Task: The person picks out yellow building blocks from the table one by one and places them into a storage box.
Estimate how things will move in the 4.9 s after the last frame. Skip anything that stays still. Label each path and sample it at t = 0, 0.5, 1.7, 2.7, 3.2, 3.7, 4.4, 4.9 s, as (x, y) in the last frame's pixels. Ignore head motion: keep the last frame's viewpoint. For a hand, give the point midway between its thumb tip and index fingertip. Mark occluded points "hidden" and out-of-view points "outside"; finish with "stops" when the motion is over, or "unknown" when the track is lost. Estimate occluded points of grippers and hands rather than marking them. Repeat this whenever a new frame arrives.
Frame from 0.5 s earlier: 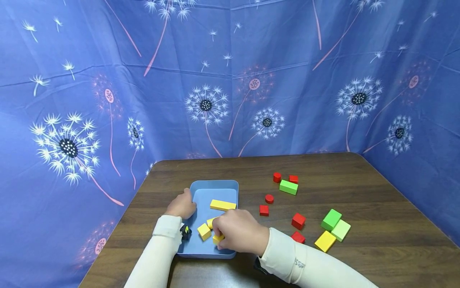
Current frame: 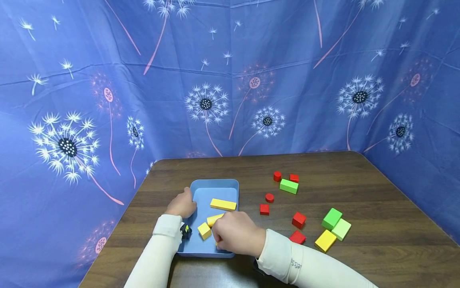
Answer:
flat yellow rectangular block: (326, 240) (326, 240) (326, 240) (326, 240) hidden hidden hidden (312, 237)
right hand: (221, 249) (221, 249) (224, 257) (280, 242) (309, 238) (319, 246) (320, 246) (322, 240)

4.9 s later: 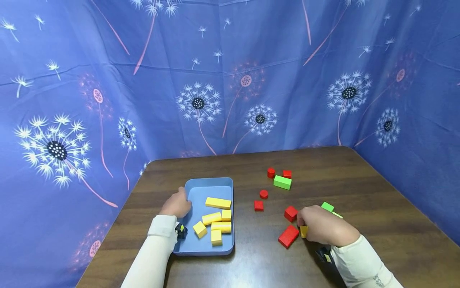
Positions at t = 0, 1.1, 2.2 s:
flat yellow rectangular block: (305, 231) (248, 203) (203, 206)
right hand: (315, 233) (256, 208) (211, 212)

